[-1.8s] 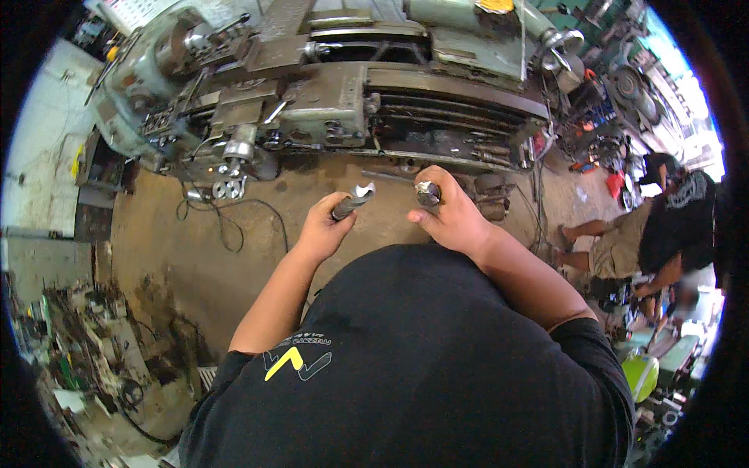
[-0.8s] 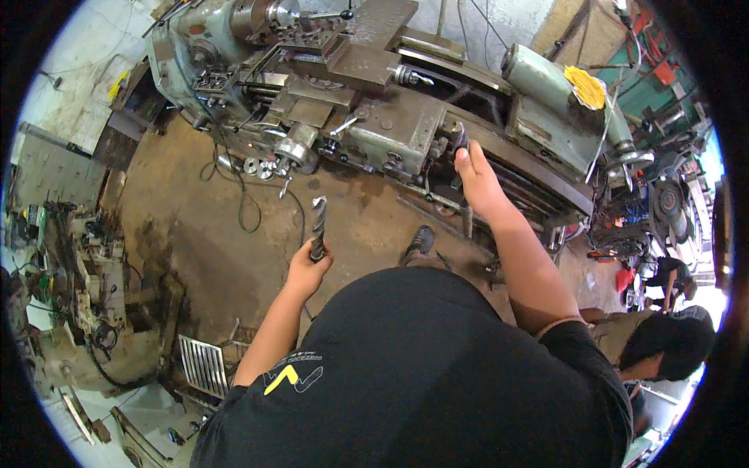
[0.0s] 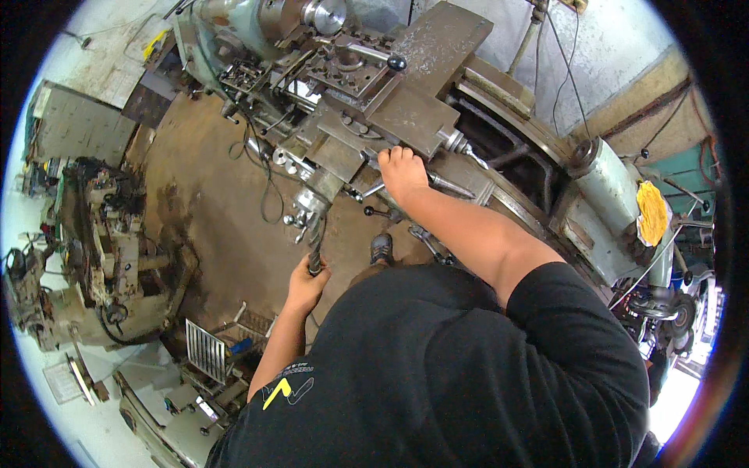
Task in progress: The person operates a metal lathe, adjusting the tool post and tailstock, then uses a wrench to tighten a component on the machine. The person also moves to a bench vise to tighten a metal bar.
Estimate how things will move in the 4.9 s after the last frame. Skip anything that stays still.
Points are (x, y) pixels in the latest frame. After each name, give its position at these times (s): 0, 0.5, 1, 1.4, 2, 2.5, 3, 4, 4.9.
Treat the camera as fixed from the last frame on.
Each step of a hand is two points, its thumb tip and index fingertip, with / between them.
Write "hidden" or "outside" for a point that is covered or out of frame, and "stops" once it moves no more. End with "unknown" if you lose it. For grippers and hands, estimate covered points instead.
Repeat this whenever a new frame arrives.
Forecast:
twist drill bit with taper sleeve: (317, 243) (328, 177) (370, 166) (378, 157) (420, 198) (429, 202) (384, 204) (486, 229) (463, 274)
flat steel drift key: hidden hidden hidden hidden hidden (508, 217) (412, 130) (425, 121) (425, 121)
left hand: (328, 271)/(323, 268) (326, 207)/(325, 201) (348, 197)/(346, 189) (386, 188)/(380, 182) (417, 182)/(426, 187) (429, 194)/(431, 193) (384, 192)/(385, 193) (468, 255)/(479, 235) (437, 286)/(431, 264)
right hand: (392, 171)/(390, 154) (395, 170)/(395, 150) (454, 210)/(461, 216) (514, 261)/(518, 261) (572, 245)/(577, 235) (505, 235)/(506, 215) (433, 141)/(417, 126) (477, 270)/(479, 252) (516, 348)/(514, 347)

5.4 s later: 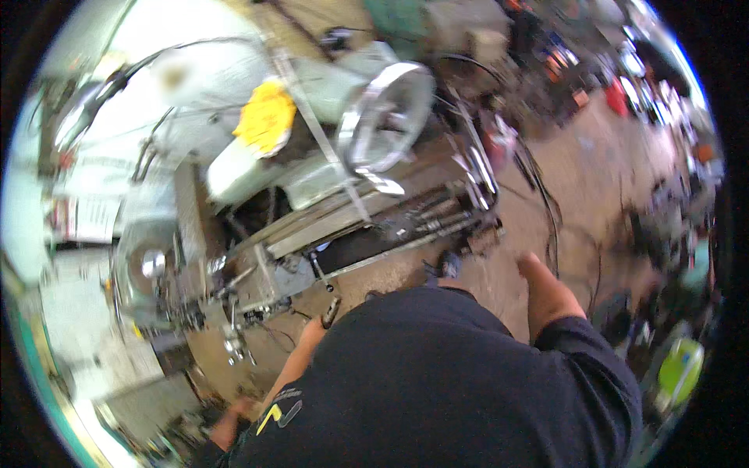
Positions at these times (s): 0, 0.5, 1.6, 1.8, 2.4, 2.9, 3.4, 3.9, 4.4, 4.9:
twist drill bit with taper sleeve: (331, 312) (363, 386) hidden hidden (328, 418) hidden hidden hidden (256, 386) (247, 364)
ball-peen hammer with metal handle: hidden hidden hidden hidden hidden hidden hidden hidden (128, 334) (202, 358)
left hand: (336, 330)/(321, 321) (378, 392)/(379, 399) (441, 420)/(445, 422) (417, 419)/(423, 421) (332, 417)/(340, 420) (283, 410)/(287, 412) (257, 392)/(262, 394) (249, 387)/(254, 389) (258, 388)/(261, 388) (251, 372)/(252, 371)
right hand: (510, 262)/(512, 257) (454, 243)/(456, 242) (341, 301)/(337, 299) (323, 329)/(324, 323) (265, 362)/(267, 358) (202, 346)/(206, 346) (115, 312)/(118, 310) (114, 299)/(115, 296) (137, 343)/(139, 340) (203, 368)/(211, 360)

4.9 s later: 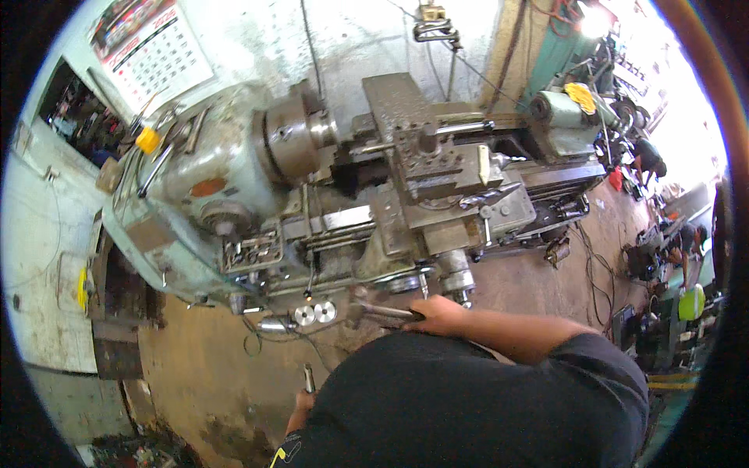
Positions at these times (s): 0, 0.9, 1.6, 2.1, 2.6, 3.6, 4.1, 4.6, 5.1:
twist drill bit with taper sleeve: (309, 380) (456, 269) (454, 179) (477, 175) (512, 197) (520, 220) (519, 215) (518, 212) (514, 212)
flat steel drift key: (483, 164) (483, 164) (483, 164) (532, 149) (541, 163) (556, 189) (553, 188) (552, 187) (557, 179)
ball-peen hammer with metal handle: (392, 311) (564, 221) (575, 220) (534, 176) (526, 190) (518, 198) stops
left hand: (320, 392)/(314, 393) (468, 285)/(449, 283) (468, 188)/(459, 194) (492, 190)/(483, 186) (525, 192)/(515, 194) (533, 225)/(513, 223) (531, 222)/(510, 218) (530, 222)/(511, 217) (522, 222)/(506, 221)
right hand: (402, 329)/(412, 315) (560, 227)/(563, 231) (572, 228)/(573, 231) (537, 190)/(536, 184) (529, 197)/(526, 187) (519, 211)/(515, 207) (515, 211)/(512, 207) (515, 211)/(510, 207) (520, 206)/(517, 199)

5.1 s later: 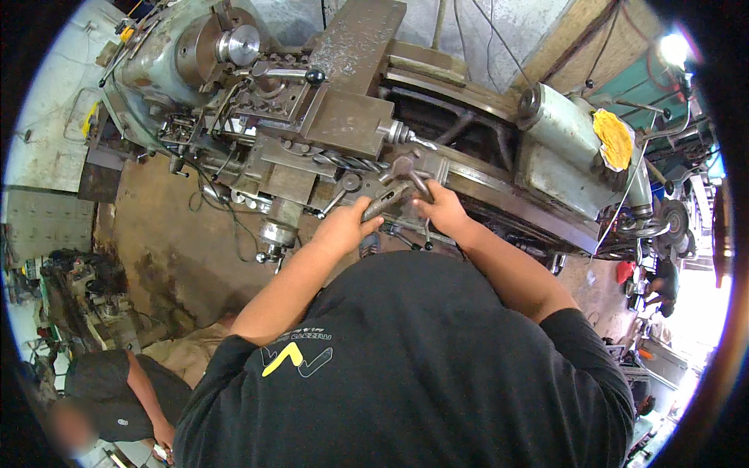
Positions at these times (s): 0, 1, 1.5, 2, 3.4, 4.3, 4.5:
twist drill bit with taper sleeve: (382, 202) (385, 202) (382, 202) (379, 202) (371, 195) (373, 186) (374, 182)
flat steel drift key: (400, 197) (402, 191) (401, 187) (400, 187) (395, 177) (397, 171) (398, 166)
ball-peen hammer with metal handle: (421, 187) (440, 190) (436, 192) (444, 193) (448, 183) (435, 184) (455, 141)
left hand: (381, 220)/(367, 207) (392, 216)/(378, 204) (383, 223)/(366, 208) (379, 217)/(360, 212) (371, 208)/(355, 200) (373, 199)/(357, 194) (371, 198)/(356, 192)
right hand: (416, 203)/(423, 193) (451, 203)/(463, 195) (445, 211)/(458, 209) (452, 210)/(459, 204) (459, 194)/(472, 200) (451, 171)/(458, 181) (463, 167)/(474, 177)

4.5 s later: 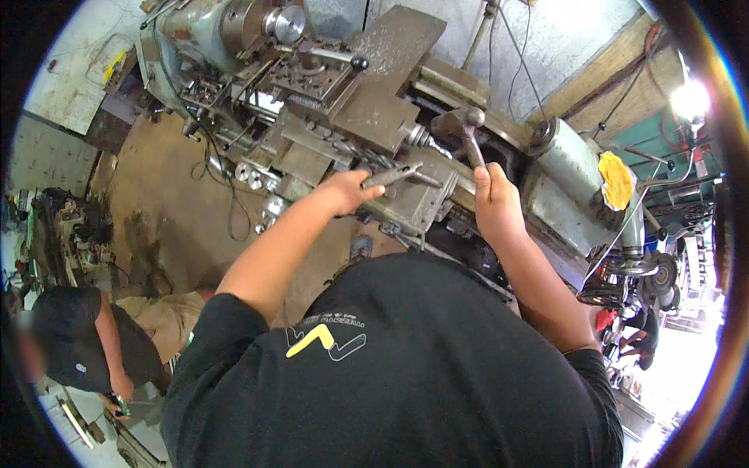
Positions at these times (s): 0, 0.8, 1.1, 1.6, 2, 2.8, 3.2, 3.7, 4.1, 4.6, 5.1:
twist drill bit with taper sleeve: (386, 178) (383, 177) (383, 178) (371, 173) (358, 186) (369, 207) (364, 236) (448, 367) (477, 412) (500, 379) (495, 401)
flat steel drift key: (412, 167) (410, 163) (409, 164) (397, 158) (383, 167) hidden hidden hidden hidden (379, 458) outside
ball-peen hammer with metal handle: (473, 150) (480, 124) (456, 157) (448, 180) (437, 204) hidden hidden (361, 265) (332, 364) (372, 457) outside
left hand: (382, 192)/(367, 185) (375, 190)/(361, 184) (375, 190)/(360, 184) (365, 187)/(352, 179) (355, 201)/(342, 199) (365, 223)/(356, 215) (361, 260)/(349, 249) (381, 404)/(383, 405) (476, 415)/(483, 406) (504, 378)/(506, 364) (492, 376)/(491, 359)
right hand: (476, 174)/(484, 187) (482, 161)/(486, 158) (460, 174)/(472, 177) (452, 194)/(466, 206) (442, 219)/(446, 201) (405, 198)/(387, 185) (424, 205)/(412, 205) (390, 266)/(386, 263) (340, 364)/(339, 354) (377, 463)/(376, 459) outside

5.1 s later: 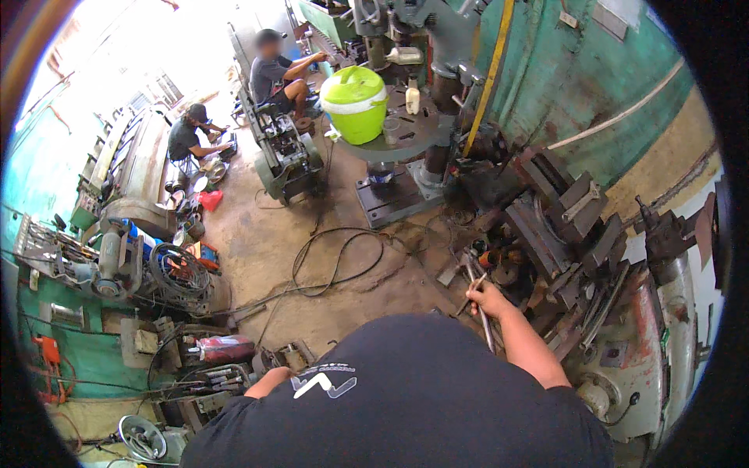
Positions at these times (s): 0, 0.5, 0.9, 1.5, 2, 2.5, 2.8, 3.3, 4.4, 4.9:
twist drill bit with taper sleeve: (320, 328) (339, 307) (339, 271) (340, 217) (372, 178) (395, 177) (408, 177) (407, 192) (578, 183) (574, 183)
flat steel drift key: (472, 294) (488, 239) (481, 200) (451, 187) (445, 128) (506, 153) (575, 200) (583, 213) (577, 205) (589, 192)
ball-peen hammer with metal handle: (481, 304) (496, 260) (486, 216) (466, 207) (453, 145) (505, 152) (563, 211) (569, 232) (565, 227) (590, 231)
left hand: (308, 364)/(301, 373) (341, 313)/(331, 325) (321, 287)/(312, 298) (339, 221)/(329, 230) (371, 184)/(360, 190) (359, 195)/(353, 195) (398, 179)/(393, 179) (400, 190)/(391, 189) (573, 178)/(562, 178) (569, 183)/(560, 181)
right hand: (467, 294)/(471, 295) (480, 248)/(483, 248) (470, 207)/(473, 209) (446, 197)/(447, 200) (440, 134)/(440, 137) (492, 148)/(495, 150) (562, 192)/(565, 196) (572, 207)/(573, 214) (565, 203)/(571, 209) (588, 226)/(599, 223)

